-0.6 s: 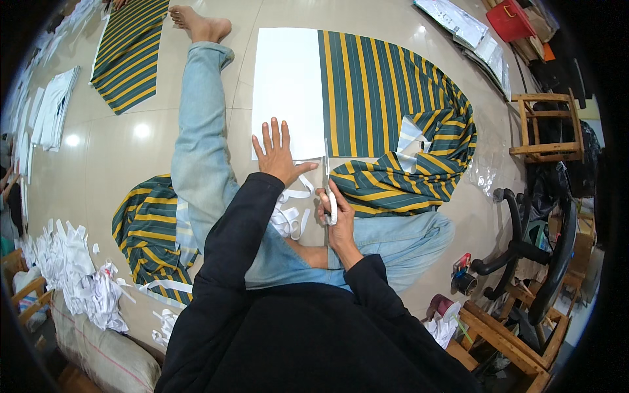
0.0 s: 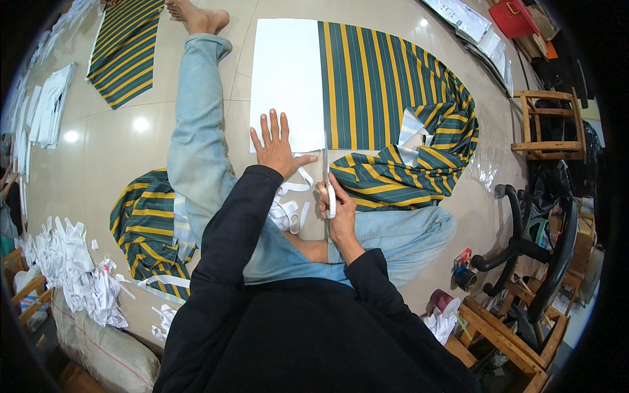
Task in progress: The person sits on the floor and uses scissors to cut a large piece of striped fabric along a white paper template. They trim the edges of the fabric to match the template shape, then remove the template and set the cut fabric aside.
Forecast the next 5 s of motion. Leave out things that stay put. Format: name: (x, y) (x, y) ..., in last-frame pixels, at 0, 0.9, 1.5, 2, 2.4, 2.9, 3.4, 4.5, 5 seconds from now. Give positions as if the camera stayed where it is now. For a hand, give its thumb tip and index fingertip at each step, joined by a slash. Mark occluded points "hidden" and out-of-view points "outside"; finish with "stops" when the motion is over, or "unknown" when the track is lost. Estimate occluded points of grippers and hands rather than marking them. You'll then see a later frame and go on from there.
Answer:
white-handled scissors: (327, 179) (326, 160) (329, 139) (330, 118) (326, 113) (326, 103) (326, 85) (327, 58) (327, 47)
right hand: (322, 190)/(328, 173) (319, 170)/(327, 155) (321, 148)/(328, 136) (328, 130)/(330, 118) (324, 124)/(327, 113) (318, 110)/(325, 101) (319, 91)/(325, 85) (321, 60)/(324, 58) (323, 50)/(324, 48)

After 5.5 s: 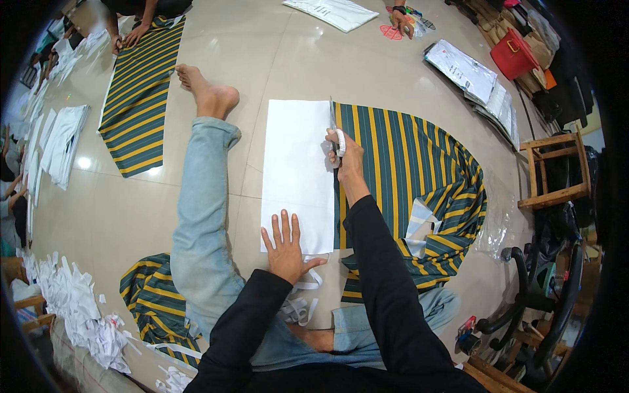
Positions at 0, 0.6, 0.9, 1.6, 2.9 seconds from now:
white-handled scissors: (335, 129) (342, 142) (368, 294) (391, 178) (117, 271)
white rectangular template piece: (298, 175) (302, 180) (308, 305) (313, 292) (308, 345)
green and yellow striped fabric: (408, 196) (408, 196) (408, 196) (379, 178) (157, 338)
left hand: (325, 264)/(290, 217) (325, 267)/(294, 223) (305, 295)/(276, 253) (297, 299)/(298, 285) (305, 331)/(302, 325)
right hand: (333, 131)/(332, 128) (337, 144)/(338, 139) (370, 306)/(364, 285) (372, 193)/(393, 176) (132, 292)/(120, 260)

